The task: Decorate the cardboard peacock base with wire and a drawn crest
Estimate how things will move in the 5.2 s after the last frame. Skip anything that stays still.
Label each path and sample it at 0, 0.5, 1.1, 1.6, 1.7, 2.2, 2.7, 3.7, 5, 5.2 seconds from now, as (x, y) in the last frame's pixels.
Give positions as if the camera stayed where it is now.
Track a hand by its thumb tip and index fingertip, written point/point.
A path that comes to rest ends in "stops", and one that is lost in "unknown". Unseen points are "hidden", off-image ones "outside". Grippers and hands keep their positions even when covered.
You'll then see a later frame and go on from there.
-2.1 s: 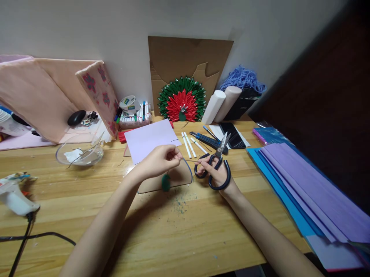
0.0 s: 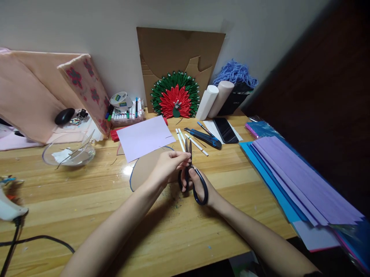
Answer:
black-handled scissors: (191, 171) (191, 172) (190, 173) (191, 173) (191, 173) (191, 169) (208, 155) stops
thin brown wire: (190, 157) (188, 154) (189, 155) (190, 155) (190, 155) (191, 155) (177, 147) (191, 163) (197, 164) (196, 164)
left hand: (193, 154)/(190, 160) (190, 154)/(186, 159) (191, 156)/(182, 161) unknown
right hand: (188, 168)/(182, 177) (189, 169)/(183, 178) (189, 172)/(183, 179) (191, 174)/(182, 178) (191, 173)/(182, 176) (187, 172)/(184, 176) (209, 159)/(214, 160) (196, 165)/(194, 165) (200, 166)/(197, 163) (197, 169)/(197, 162)

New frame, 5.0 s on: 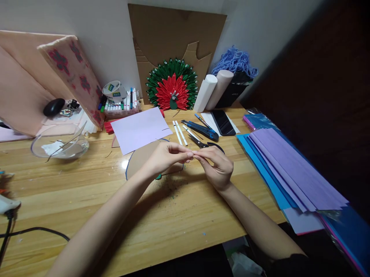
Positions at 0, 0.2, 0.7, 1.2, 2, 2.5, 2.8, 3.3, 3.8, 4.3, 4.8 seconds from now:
thin brown wire: (193, 155) (192, 154) (192, 154) (194, 152) (193, 153) (194, 152) (192, 151) (166, 149) (156, 161) stops
short brown wire piece: hidden hidden hidden hidden hidden hidden hidden (193, 157) (182, 159) (158, 163) (156, 162)
left hand: (194, 156)/(194, 157) (193, 153)/(192, 157) (192, 152)/(192, 156) (193, 154)/(194, 152) (192, 154)/(193, 156) (193, 152)/(192, 152) (193, 150)/(191, 153) (166, 148)/(164, 151) (152, 159)/(154, 161) stops
right hand: (196, 157)/(193, 153) (193, 160)/(193, 153) (195, 158)/(194, 154) (198, 153)/(196, 153) (197, 156)/(196, 155) (198, 155)/(197, 153) (197, 156)/(197, 153) (195, 158)/(195, 155) (186, 161)/(183, 159) (160, 161)/(158, 163) (157, 162)/(157, 164)

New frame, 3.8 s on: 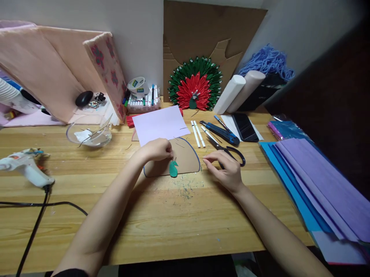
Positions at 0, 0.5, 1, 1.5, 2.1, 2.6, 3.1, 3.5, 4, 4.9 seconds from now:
short brown wire piece: (202, 159) (175, 160) (173, 159) (176, 160) (175, 160) (175, 160) (177, 158) stops
right hand: (207, 162)/(204, 160) (177, 159)/(176, 160) (175, 159)/(174, 161) (176, 162)/(179, 159) (175, 163)/(178, 159) (175, 164)/(178, 159) (176, 159)/(180, 156) (177, 155)/(180, 155) (178, 156)/(180, 156) (179, 156)/(177, 157)

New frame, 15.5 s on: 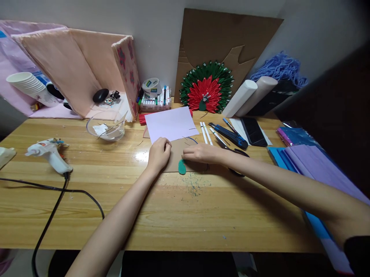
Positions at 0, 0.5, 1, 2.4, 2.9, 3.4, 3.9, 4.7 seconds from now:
right hand: (188, 157)/(186, 161) (192, 164)/(187, 165) (191, 162)/(186, 163) (191, 160)/(185, 160) (186, 156)/(183, 159) (186, 156)/(184, 159) (187, 157)/(186, 160) (182, 154)/(181, 157)

